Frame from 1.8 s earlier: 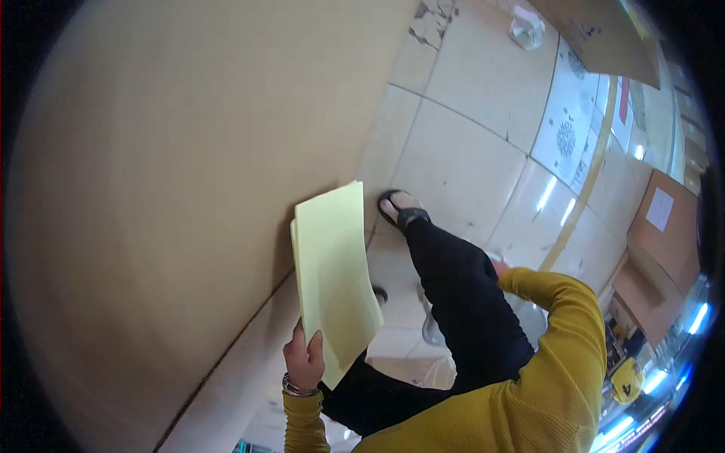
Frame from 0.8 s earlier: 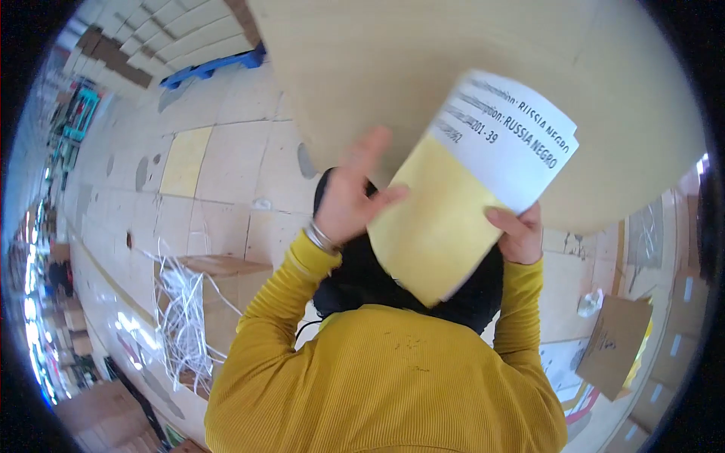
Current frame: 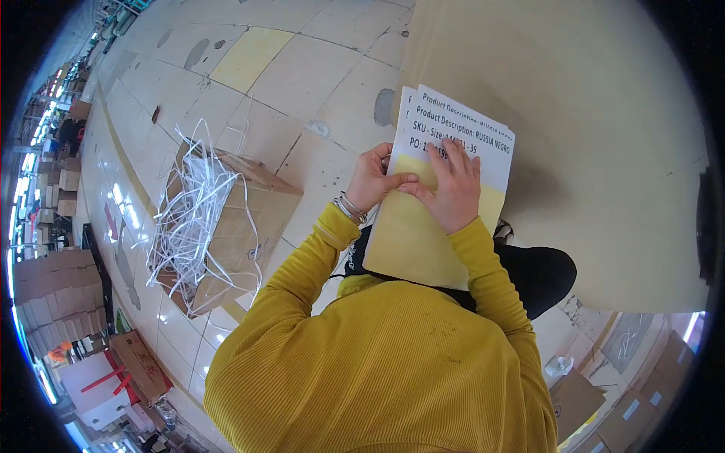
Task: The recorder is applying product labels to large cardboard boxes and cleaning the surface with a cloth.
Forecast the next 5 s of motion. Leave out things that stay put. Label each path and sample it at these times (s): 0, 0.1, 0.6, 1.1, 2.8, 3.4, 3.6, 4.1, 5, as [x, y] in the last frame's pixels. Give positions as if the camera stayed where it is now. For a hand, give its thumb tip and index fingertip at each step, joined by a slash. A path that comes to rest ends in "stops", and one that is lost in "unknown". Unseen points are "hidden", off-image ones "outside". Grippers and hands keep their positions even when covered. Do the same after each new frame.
yellow-backed label sheets: [444, 198] [442, 197] [438, 197] [439, 197] [313, 131] [376, 166] stops
white product label: [459, 144] [458, 143] [458, 145] [457, 149] [647, 177] [562, 210] [441, 202] [440, 204] [497, 46]
left hand: [415, 178]/[409, 154] [419, 180]/[413, 155] [412, 184]/[420, 167] [427, 180]/[429, 167] [270, 137]/[269, 132] [367, 130]/[373, 136] [404, 159]/[404, 160] [402, 169]/[399, 164] [452, 14]/outside
right hand: [407, 185]/[433, 146] [414, 180]/[438, 142] [417, 175]/[438, 145] [425, 167]/[438, 150] [672, 206]/[669, 192] [551, 222]/[559, 211] [406, 224]/[413, 213] [495, 210]/[505, 207] [541, 79]/[545, 87]

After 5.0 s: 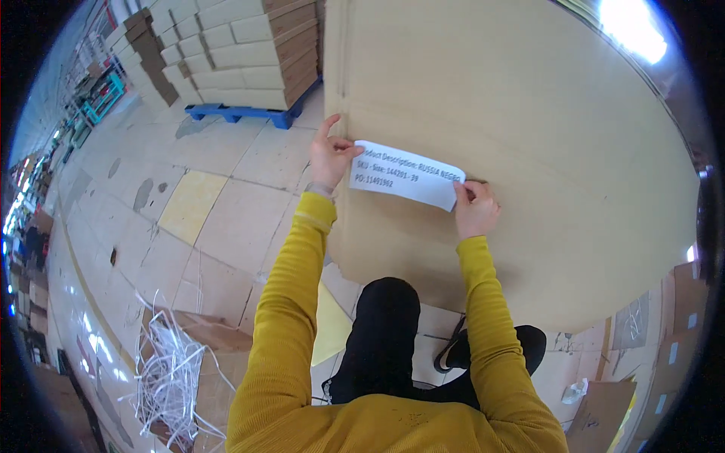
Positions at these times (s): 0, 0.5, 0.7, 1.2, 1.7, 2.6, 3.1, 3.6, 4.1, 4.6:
white product label: [407, 177] [433, 187] [445, 194] [407, 175] stops
white bundled cloth: [574, 392] [574, 392] [574, 392] [574, 392] [574, 392] [571, 390] [584, 321] [472, 304] [458, 277] [412, 189]
left hand: [359, 150]/[338, 119] [340, 143]/[308, 114] [332, 142]/[309, 117] [326, 148]/[313, 132] [306, 182]/[294, 167] [418, 226]/[415, 221] [518, 332]/[534, 309] [450, 294]/[446, 259] [449, 308]/[421, 249] [398, 189]/[361, 177]
right hand: [456, 185]/[462, 190] [444, 178]/[447, 179] [452, 177]/[465, 176] [563, 279]/[567, 280] [557, 378]/[562, 379] [560, 384]/[568, 385] [581, 339]/[591, 329] [474, 351]/[473, 342] [474, 286]/[477, 253] [448, 315]/[456, 284]

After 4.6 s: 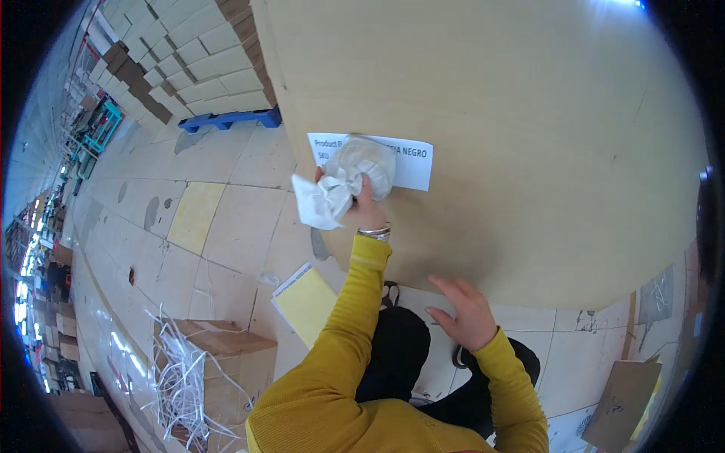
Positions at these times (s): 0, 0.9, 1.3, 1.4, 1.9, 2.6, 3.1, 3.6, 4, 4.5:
white bundled cloth: [349, 179] [282, 167] [400, 199] [401, 188] [281, 159] [409, 235] [418, 304] [427, 317] hidden hidden
large flattened cardboard box: [510, 142] [510, 142] [510, 142] [510, 142] [510, 142] [510, 142] [510, 142] [483, 212] [494, 229] [542, 229]
left hand: [362, 176]/[321, 169] [292, 163]/[271, 162] [421, 185]/[386, 157] [414, 170]/[382, 145] [311, 146]/[292, 142] [422, 223]/[413, 208] [399, 313]/[391, 289] [341, 220]/[318, 208] [384, 231]/[355, 218] [348, 281]/[338, 280]
right hand: [431, 311]/[436, 277] [447, 322]/[442, 296] [429, 328]/[422, 303] [428, 326]/[419, 302] [439, 335]/[431, 308] [440, 324]/[434, 299] [444, 318]/[437, 298] [450, 323]/[444, 302] [459, 325]/[445, 300] [457, 323]/[436, 299]

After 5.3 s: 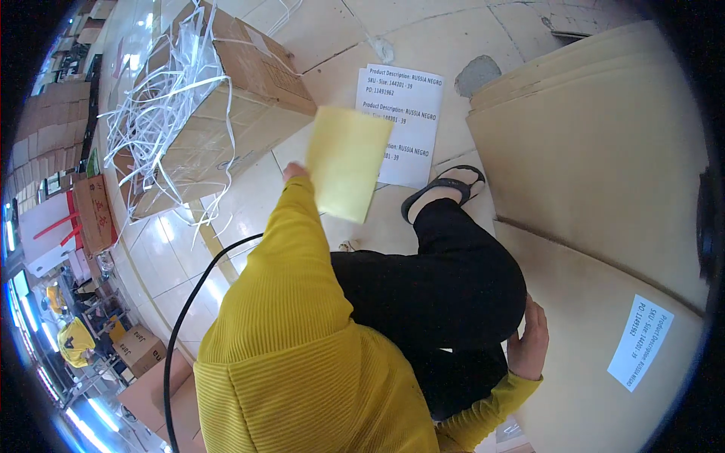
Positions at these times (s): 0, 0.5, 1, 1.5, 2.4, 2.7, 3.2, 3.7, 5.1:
yellow-backed label sheets: [348, 162] [347, 237] stops
printed label sheet: [404, 125] [404, 125] [402, 126] [405, 125] [495, 133] [523, 170] [536, 195] [536, 186] [453, 182]
white product label: [406, 162] [406, 162] [406, 162] [400, 160] [486, 177] [505, 200] [488, 219] [491, 210] [604, 178]
large flattened cardboard box: [600, 351] [604, 346] [602, 351] [599, 352] [620, 391] stops
left hand: [309, 172]/[303, 164] [376, 138]/[357, 129] [375, 141]/[353, 130] [369, 131]/[358, 130] [441, 98]/[459, 85] [498, 90]/[508, 84] [528, 128]/[531, 114] [513, 101]/[516, 84] [462, 47]/[454, 33]
right hand: [515, 323]/[528, 294] [514, 321]/[526, 287] [514, 330]/[525, 291] [517, 320]/[527, 292] [549, 238]/[581, 219] [571, 266]/[610, 234] [571, 288]/[604, 264] [575, 280]/[590, 277] [642, 290]/[647, 291]

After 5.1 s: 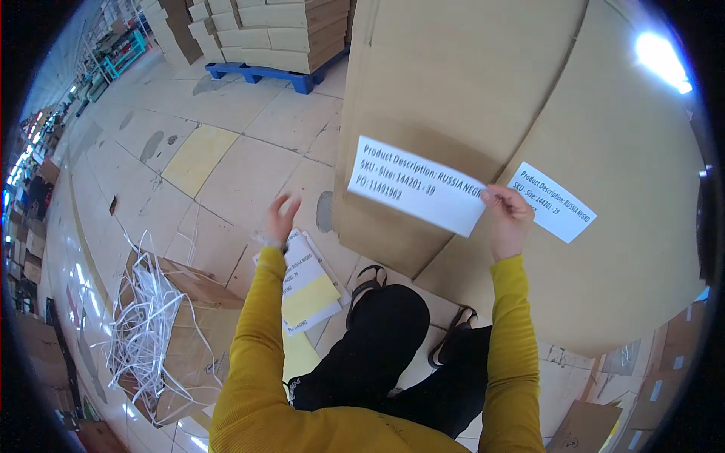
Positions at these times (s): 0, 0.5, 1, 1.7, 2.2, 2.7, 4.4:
white product label: [417, 186] [419, 131] [419, 125] stops
white bundled cloth: hidden hidden hidden hidden [403, 305] [397, 300] [475, 184]
left hand: [293, 206]/[286, 200] [373, 102]/[369, 100] [377, 99]/[372, 97] [381, 99]/[368, 94] [339, 160]/[330, 146] [371, 288]/[368, 272] [445, 178]/[449, 160]
right hand: [483, 194]/[487, 189] [473, 141]/[480, 134] [470, 136]/[479, 128] [469, 134]/[477, 127] [434, 250]/[443, 236] [387, 313]/[402, 298] [515, 274]/[526, 256]

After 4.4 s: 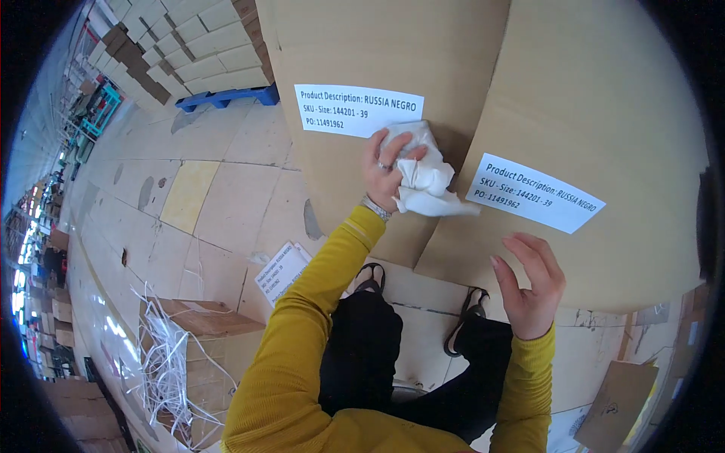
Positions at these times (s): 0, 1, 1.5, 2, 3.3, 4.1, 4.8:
printed label sheet: [283, 274] [283, 274] [283, 274] [283, 274] [283, 274] [282, 293] [249, 266]
white bundled cloth: [421, 170] [383, 138] [427, 157] [279, 129] [383, 256] [387, 281] [376, 297]
large flattened cardboard box: [583, 181] [556, 187] [564, 179] [585, 180] [504, 250] [505, 258] [542, 250]
large flattened cardboard box: [379, 74] [379, 74] [379, 74] [379, 74] [459, 183] [465, 185] [469, 188]
left hand: [402, 166]/[401, 145] [391, 136]/[383, 113] [430, 162]/[438, 137] [319, 129]/[309, 115] [401, 278]/[401, 265] [294, 316]/[279, 319] [279, 294]/[279, 276]
right hand: [490, 268]/[499, 247] [468, 274]/[471, 257] [449, 280]/[448, 264] [481, 292]/[481, 273] [389, 282]/[403, 244] [398, 272]/[400, 251] [335, 252]/[347, 245]

